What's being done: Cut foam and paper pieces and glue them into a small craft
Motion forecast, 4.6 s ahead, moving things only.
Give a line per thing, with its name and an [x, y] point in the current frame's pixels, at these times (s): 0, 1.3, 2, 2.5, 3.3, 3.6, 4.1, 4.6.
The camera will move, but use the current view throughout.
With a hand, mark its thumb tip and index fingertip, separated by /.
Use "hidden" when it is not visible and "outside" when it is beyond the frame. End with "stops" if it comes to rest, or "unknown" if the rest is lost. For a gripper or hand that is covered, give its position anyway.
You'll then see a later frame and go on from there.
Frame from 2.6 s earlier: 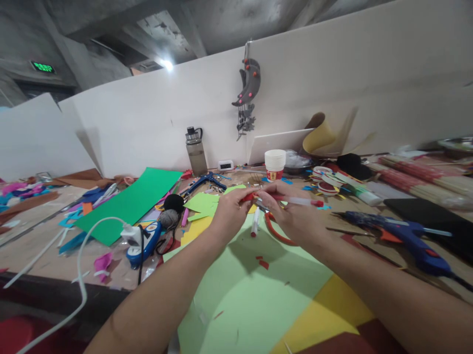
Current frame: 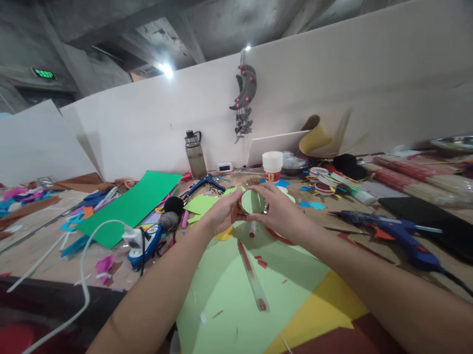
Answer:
large scissors with red and yellow handles: [278, 234] [278, 234] [278, 234] [273, 214] [266, 188] [261, 209] stops
round green paper lid with red rim: [252, 202] [260, 185] [247, 198] [232, 188] [218, 183] [213, 182] stops
left hand: [244, 186]/[254, 197] [235, 194]/[234, 203] [254, 201]/[251, 197] [238, 187]/[233, 186] [224, 184]/[220, 182] [221, 182]/[216, 180] [218, 180]/[217, 174] [221, 179]/[223, 172]
right hand: [247, 215]/[245, 190] [268, 175]/[257, 188] [254, 185]/[251, 207] unknown

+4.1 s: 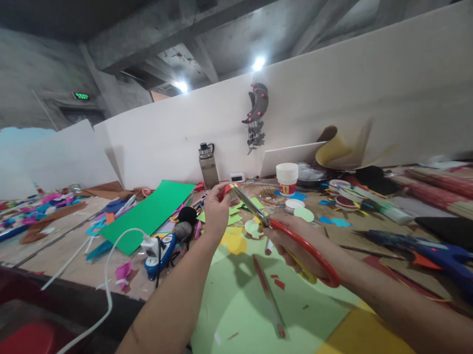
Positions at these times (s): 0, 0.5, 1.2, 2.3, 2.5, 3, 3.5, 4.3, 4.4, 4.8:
right hand: [259, 231]/[259, 234] [260, 231]/[264, 236] [259, 228]/[267, 237] [258, 226]/[267, 237] [258, 220]/[268, 236] [257, 221]/[267, 237] [259, 222]/[270, 237] [261, 219]/[266, 237] stops

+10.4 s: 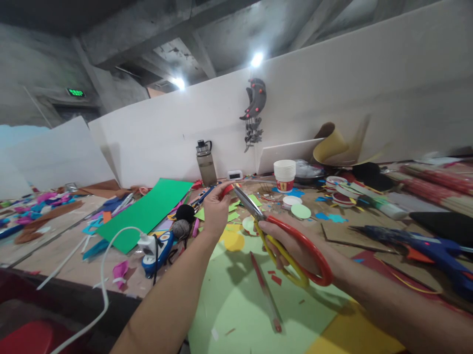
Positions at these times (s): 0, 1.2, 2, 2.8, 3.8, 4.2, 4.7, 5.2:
right hand: [257, 221]/[265, 236] [257, 221]/[269, 237] [252, 229]/[260, 238] unknown

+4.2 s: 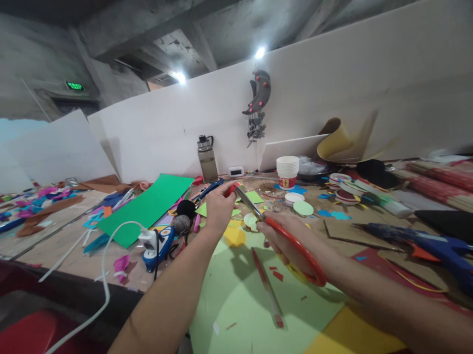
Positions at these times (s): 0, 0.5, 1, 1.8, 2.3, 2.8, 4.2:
large scissors with red and yellow handles: [271, 225] [271, 225] [270, 224] [271, 225] [272, 225] [270, 225] [278, 206]
left hand: [237, 190]/[241, 181] [238, 189]/[241, 181] [237, 190]/[241, 181] [238, 190]/[241, 181] [238, 191]/[242, 181] [237, 191]/[241, 181] [232, 181]/[230, 180]

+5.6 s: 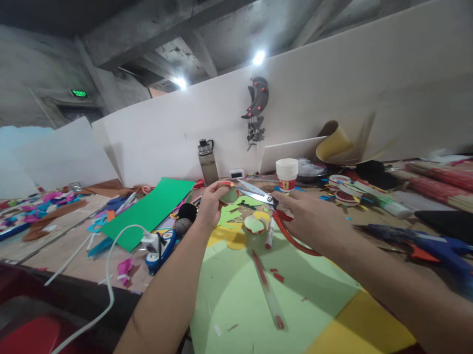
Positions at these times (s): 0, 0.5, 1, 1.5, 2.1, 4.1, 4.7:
round green paper lid with red rim: [228, 193] [230, 194] [230, 195] [230, 197] [230, 198] [230, 198] [243, 205]
left hand: [231, 186]/[230, 184] [236, 188]/[234, 185] [234, 187]/[233, 185] [234, 188]/[234, 185] [235, 189]/[235, 186] [232, 188]/[232, 189] [249, 193]/[245, 193]
right hand: [282, 209]/[272, 194] [285, 208]/[272, 194] [285, 207]/[272, 195] [292, 206]/[272, 194] [293, 208]/[272, 196] [289, 211]/[273, 198] [264, 204]/[265, 191]

